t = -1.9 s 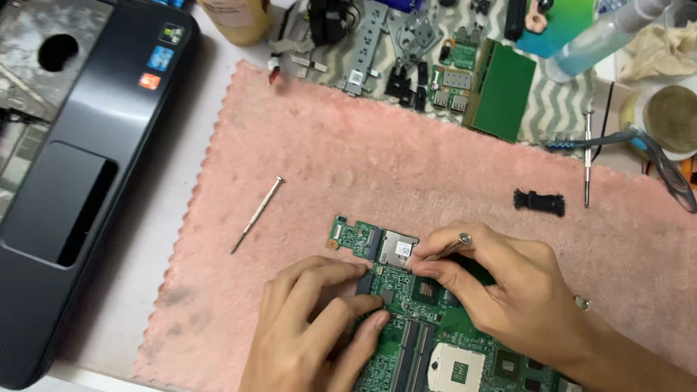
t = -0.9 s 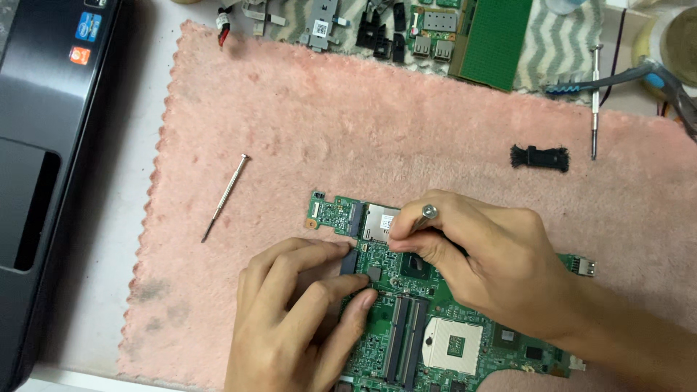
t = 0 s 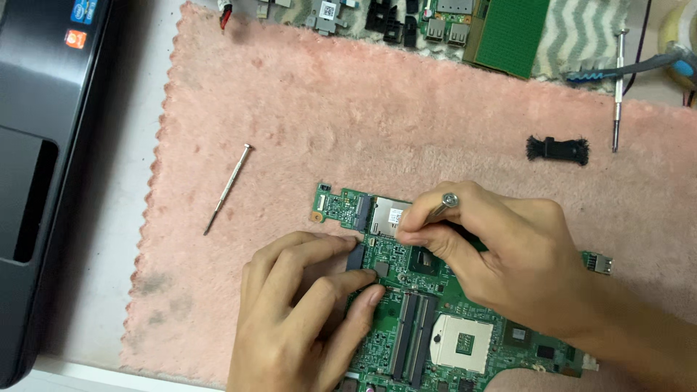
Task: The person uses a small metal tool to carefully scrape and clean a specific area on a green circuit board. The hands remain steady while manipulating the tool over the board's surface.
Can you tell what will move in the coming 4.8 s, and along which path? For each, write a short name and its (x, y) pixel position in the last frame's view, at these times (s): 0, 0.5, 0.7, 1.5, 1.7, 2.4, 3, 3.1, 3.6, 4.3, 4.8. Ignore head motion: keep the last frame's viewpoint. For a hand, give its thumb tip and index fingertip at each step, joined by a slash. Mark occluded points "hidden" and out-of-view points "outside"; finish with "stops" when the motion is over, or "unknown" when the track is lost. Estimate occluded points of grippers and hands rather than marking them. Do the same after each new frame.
left hand: (378, 287)/(371, 279) (378, 287)/(371, 278) (378, 288)/(371, 278) (371, 293)/(361, 282) (371, 294)/(360, 280) (371, 294)/(361, 281) (372, 292)/(360, 282) stops
right hand: (408, 231)/(419, 223) (411, 237)/(415, 228) (413, 235)/(416, 227) (406, 238)/(410, 227) (408, 232)/(416, 221) (400, 230)/(403, 218) (401, 229)/(407, 221) (402, 229)/(407, 221) (401, 234)/(403, 224) (401, 236)/(398, 230) (419, 232)/(424, 223)

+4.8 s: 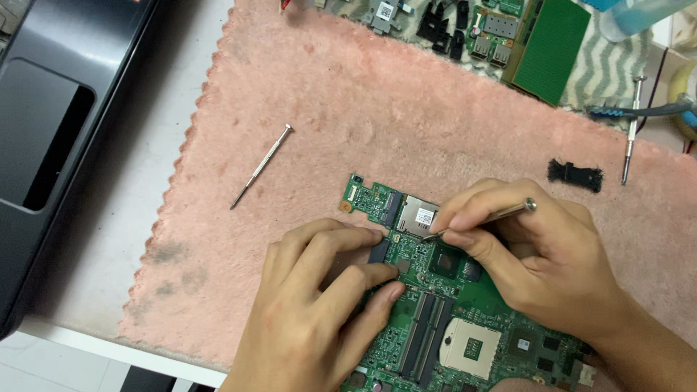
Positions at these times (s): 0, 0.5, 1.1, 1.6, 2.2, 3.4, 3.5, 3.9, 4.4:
small silver precision screwdriver: (477, 221) (475, 226) (475, 227) (473, 226) (481, 259) (480, 271) (485, 258) (518, 247) (481, 261)
left hand: (398, 284)/(387, 275) (399, 286)/(389, 275) (400, 285)/(389, 276) (399, 283)/(388, 275) (400, 284)/(392, 271) (411, 289)/(397, 273) (410, 290)/(399, 272) (409, 289)/(404, 267) (405, 276)/(397, 257)
right hand: (450, 232)/(457, 224) (451, 235)/(459, 227) (451, 234)/(456, 230) (449, 233)/(454, 229) (434, 259)/(447, 251) (445, 273)/(444, 265) (454, 263)/(451, 256) (468, 248)/(493, 248) (450, 245)/(441, 244)

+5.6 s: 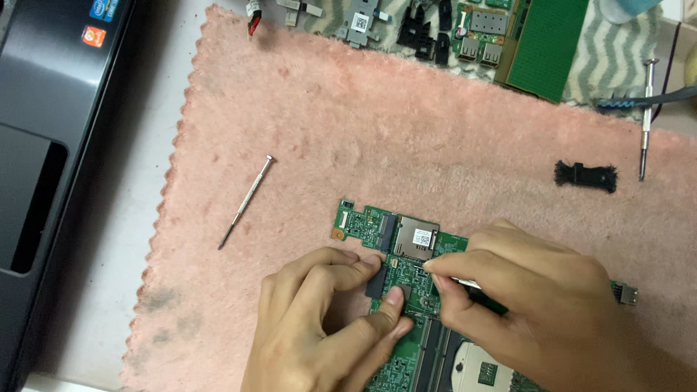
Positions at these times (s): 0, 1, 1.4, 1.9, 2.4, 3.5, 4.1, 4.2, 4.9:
small silver precision screwdriver: (470, 283) (475, 285) (480, 292) (487, 301) (479, 295) (465, 282) (468, 283) (468, 283) (477, 274)
left hand: (406, 305)/(398, 302) (409, 316)/(402, 314) (414, 333)/(409, 328) (409, 346)/(408, 328) (406, 323)/(402, 308) (406, 305)/(398, 302) (407, 306)/(402, 300) (406, 307)/(402, 298) (409, 308)/(403, 308)
right hand: (440, 274)/(435, 270) (440, 275)/(443, 278) (444, 284)/(449, 289) (449, 286)/(445, 296) (441, 271)/(440, 280) (450, 259)/(441, 269) (448, 261)/(445, 273) (448, 259)/(442, 273) (445, 262)/(439, 262)

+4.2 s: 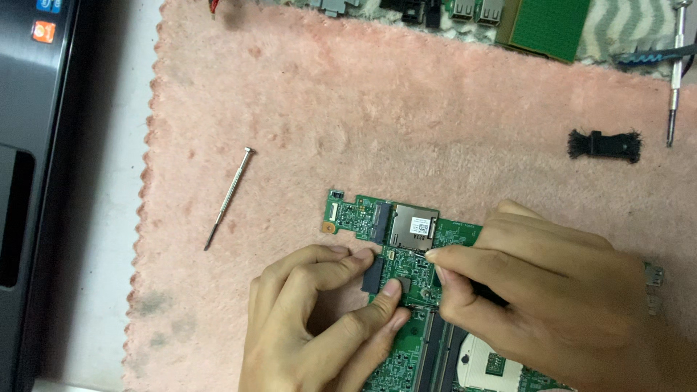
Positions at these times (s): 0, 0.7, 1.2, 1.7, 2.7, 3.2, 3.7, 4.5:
small silver precision screwdriver: (470, 274) (480, 265) (503, 198) (458, 229) (441, 207) (458, 234) (461, 239) (456, 242)
left hand: (404, 301)/(399, 292) (406, 304)/(399, 305) (398, 313)/(384, 311) (401, 316)/(386, 311) (401, 315)/(383, 313) stops
right hand: (448, 248)/(442, 264) (445, 252)/(437, 253) (467, 215)/(444, 216) (417, 246)/(441, 223) (406, 230)/(424, 214) (409, 243)/(441, 225) (414, 243)/(445, 229) (412, 244)/(444, 232)

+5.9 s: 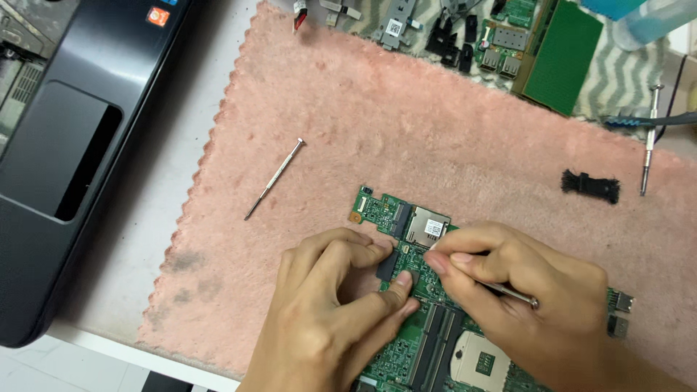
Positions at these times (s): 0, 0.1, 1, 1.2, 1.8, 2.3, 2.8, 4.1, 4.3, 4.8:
small silver precision screwdriver: (482, 279) (481, 279) (490, 278) (485, 283) (489, 278) (497, 269) (490, 275) (484, 271) stops
left hand: (418, 294)/(403, 304) (419, 300)/(404, 303) (415, 290)/(404, 279) (414, 284)/(399, 288) (412, 278)/(401, 287) (413, 287)/(402, 284) (411, 287)/(401, 282) (414, 288)/(405, 281) (414, 292)/(408, 273) (412, 290)/(406, 275)
right hand: (434, 260)/(464, 280) (434, 261)/(465, 285) (442, 255)/(474, 273) (443, 254)/(468, 281) (429, 255)/(475, 292) (441, 245)/(475, 276) (435, 255)/(473, 275) (434, 253)/(464, 273) stops

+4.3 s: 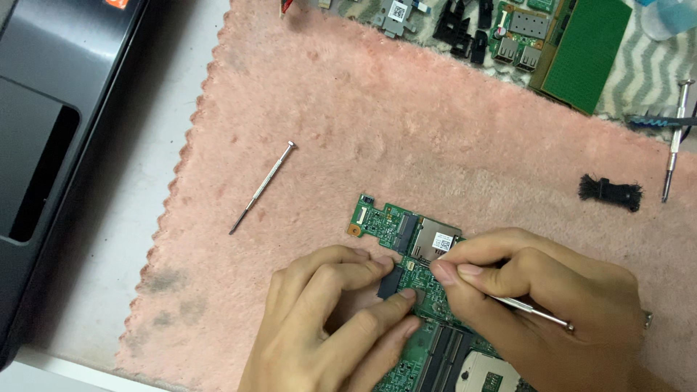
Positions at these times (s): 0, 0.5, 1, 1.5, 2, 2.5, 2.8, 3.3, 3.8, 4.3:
small silver precision screwdriver: (499, 296) (497, 293) (492, 288) (499, 289) (533, 254) (543, 222) (536, 231) (499, 236) stops
right hand: (439, 269)/(481, 297) (437, 271)/(479, 299) (427, 266)/(470, 297) (437, 267)/(477, 296) (482, 249)/(500, 250) (507, 222)/(477, 235) (492, 248)/(512, 206) (469, 264)/(485, 214) (459, 266)/(483, 221) (457, 262)/(482, 222)

